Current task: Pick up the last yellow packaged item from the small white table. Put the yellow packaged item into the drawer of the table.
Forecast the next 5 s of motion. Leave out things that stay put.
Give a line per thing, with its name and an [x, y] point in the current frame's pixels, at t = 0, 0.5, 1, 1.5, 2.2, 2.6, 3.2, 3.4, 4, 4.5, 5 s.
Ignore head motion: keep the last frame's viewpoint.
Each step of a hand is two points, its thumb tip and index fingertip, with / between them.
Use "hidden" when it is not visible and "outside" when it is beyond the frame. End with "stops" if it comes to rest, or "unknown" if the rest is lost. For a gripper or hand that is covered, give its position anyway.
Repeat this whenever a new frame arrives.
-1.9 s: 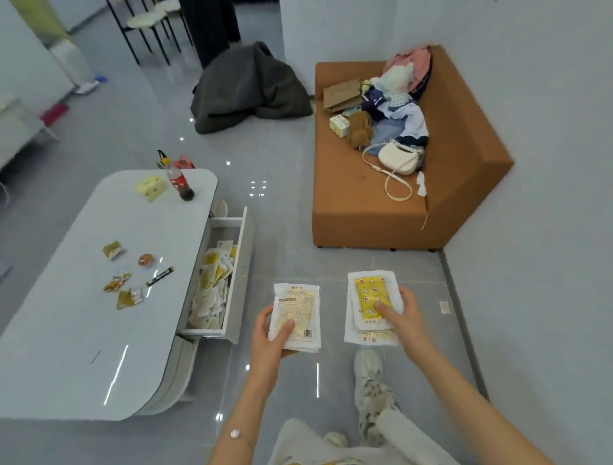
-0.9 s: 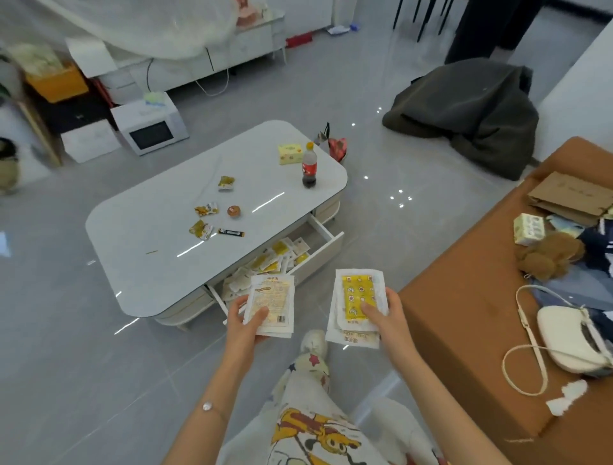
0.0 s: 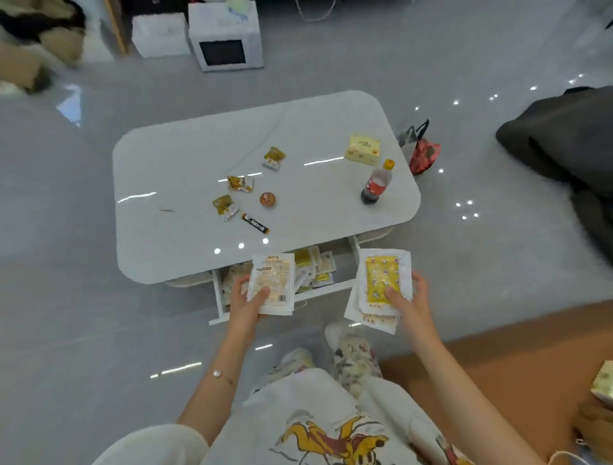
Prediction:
stack of white and beige snack packets: [273, 283] [256, 281] [272, 274] [262, 257] hidden hidden hidden hidden hidden hidden hidden
stack of snack packets with bright yellow front: [382, 286] [326, 265] [318, 265] [329, 266] stops
left hand: [269, 289]/[254, 277] [257, 286]/[246, 288] [269, 279]/[259, 276] [253, 272]/[234, 267] [83, 388]/[28, 354] outside outside outside outside outside outside
right hand: [385, 290]/[400, 274] [328, 263]/[333, 253] [321, 267]/[324, 257] [306, 236]/[302, 217] [134, 285]/[74, 259] outside outside outside outside outside outside

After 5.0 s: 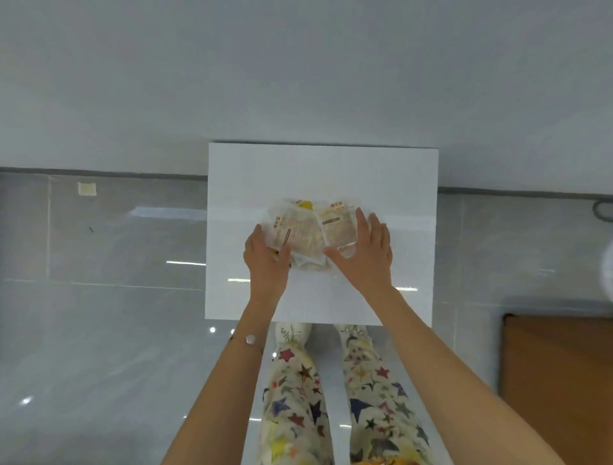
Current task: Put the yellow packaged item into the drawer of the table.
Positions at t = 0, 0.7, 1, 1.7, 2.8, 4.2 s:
bunch of pale yellow snack packets: [293, 231] [286, 229] [288, 235] [291, 264] outside outside
bunch of white-edged pale yellow snack packets: [336, 228] [315, 242] [316, 244] [331, 258] outside outside
left hand: [286, 244]/[258, 226] [299, 257]/[286, 226] [303, 254]/[276, 230] [299, 273]/[285, 256] outside unknown
right hand: [325, 246]/[363, 209] [320, 239]/[322, 217] [316, 251]/[333, 212] [326, 268]/[337, 241] outside unknown

